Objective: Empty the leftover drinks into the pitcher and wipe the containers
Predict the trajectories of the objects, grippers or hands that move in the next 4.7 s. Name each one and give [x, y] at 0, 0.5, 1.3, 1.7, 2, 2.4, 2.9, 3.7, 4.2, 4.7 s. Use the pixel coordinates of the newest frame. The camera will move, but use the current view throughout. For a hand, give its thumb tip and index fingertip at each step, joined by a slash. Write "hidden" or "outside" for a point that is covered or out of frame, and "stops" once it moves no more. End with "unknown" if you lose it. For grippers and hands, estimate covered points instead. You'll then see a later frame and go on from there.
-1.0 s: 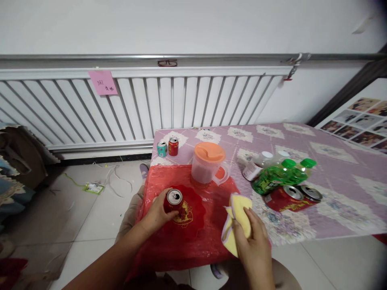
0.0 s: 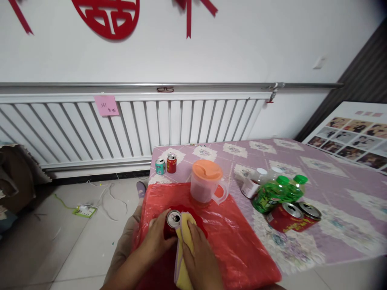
yellow cloth: [185, 250] [186, 249] [185, 254] [186, 256] [186, 256] [186, 256] [186, 257] [187, 257] [184, 257] [182, 260]
right hand: [185, 241]/[186, 221] [185, 241]/[188, 221] [187, 245]/[188, 223] [186, 246]/[188, 225] [187, 247]/[189, 225] [187, 247]/[189, 226] [186, 248]/[188, 226] [187, 249]/[188, 227] [185, 256]/[182, 233] [184, 260]/[180, 235]

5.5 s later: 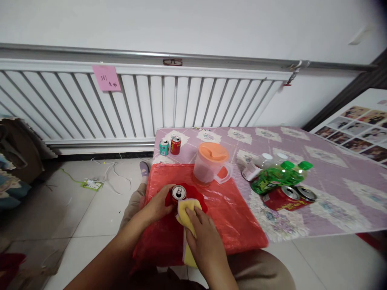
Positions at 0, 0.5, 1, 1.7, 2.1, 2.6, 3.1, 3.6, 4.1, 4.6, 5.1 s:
red drink can: [177, 196] [177, 195] [179, 197] [180, 198] [176, 197] [176, 196] [177, 195] [177, 197] [176, 198] [174, 196] [188, 208]
yellow cloth: [189, 228] [188, 228] [194, 228] [191, 222] [187, 223] [186, 224] [187, 224] [213, 224] [224, 220] [231, 225] [231, 225]
left hand: [173, 204]/[177, 187] [169, 203]/[173, 181] [172, 205]/[173, 181] [176, 208]/[176, 182] [177, 206]/[174, 184] [178, 205]/[174, 184] [174, 204]/[176, 185] [172, 205]/[175, 186] [178, 208]/[173, 184] [177, 201]/[169, 181] [183, 214]/[179, 185]
right hand: [191, 229]/[186, 209] [191, 229]/[184, 210] [196, 226]/[191, 208] [193, 213]/[197, 198] [188, 215]/[191, 201] [188, 218]/[190, 203] [187, 221]/[187, 205] [213, 219]/[213, 204] [219, 219]/[223, 205] [208, 218]/[210, 201] [184, 223]/[188, 194]

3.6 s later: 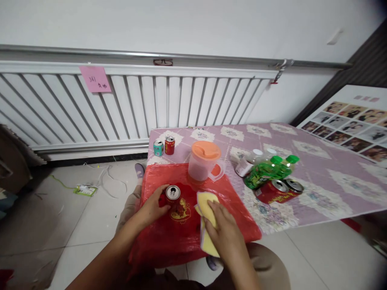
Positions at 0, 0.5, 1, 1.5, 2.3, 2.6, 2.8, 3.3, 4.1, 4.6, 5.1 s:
red drink can: [172, 197] [172, 198] [171, 196] [185, 207] [250, 195] [249, 180] [246, 173] [241, 170] [240, 170] stops
yellow cloth: [208, 222] [219, 217] [224, 220] stops
left hand: [168, 205]/[170, 186] [174, 208]/[168, 184] [173, 201]/[164, 181] [178, 213]/[174, 184] [157, 193]/[156, 187] [159, 197]/[159, 192] [158, 198]/[158, 192] [160, 198]/[159, 194] [160, 197]/[160, 193] [159, 196]/[160, 192] [161, 166]/[161, 159]
right hand: [208, 216]/[208, 201] [215, 216]/[218, 202] [203, 215]/[205, 199] [179, 222]/[182, 193] [234, 199]/[244, 192] [237, 184]/[247, 181] [234, 177]/[244, 175] [231, 173]/[243, 171] [232, 181]/[235, 180] [238, 206]/[238, 206] [238, 204]/[239, 206]

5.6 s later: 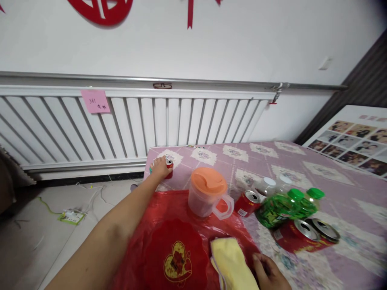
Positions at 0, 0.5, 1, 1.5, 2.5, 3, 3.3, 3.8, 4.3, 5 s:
small red drink can: [169, 168] [170, 169] [164, 206] [169, 245] [172, 245] stops
plastic pitcher with orange lid: [206, 193] [206, 193] [206, 193] [206, 193] [206, 193] [201, 188] [205, 182] [220, 203] [221, 267] [208, 269]
left hand: [172, 168]/[166, 157] [172, 170]/[169, 159] [167, 212]/[162, 183] [170, 257]/[169, 221] [171, 262]/[168, 229] stops
right hand: [252, 255]/[252, 256] [253, 255]/[251, 257] [251, 255]/[250, 255] [252, 256]/[250, 256] [227, 208]/[228, 203] [219, 187]/[216, 188] [226, 177]/[220, 184] [258, 196]/[260, 214] [252, 243]/[258, 248] [223, 243]/[235, 250]

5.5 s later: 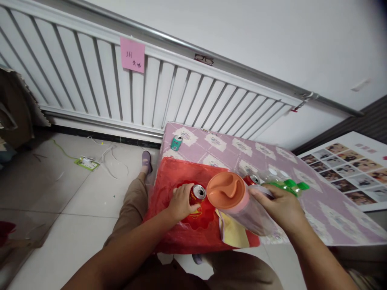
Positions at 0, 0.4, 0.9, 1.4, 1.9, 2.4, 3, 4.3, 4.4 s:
right hand: [249, 189]/[254, 195] [244, 187]/[251, 192] [241, 186]/[247, 189] [239, 186]/[248, 190] [239, 185]/[245, 188] stops

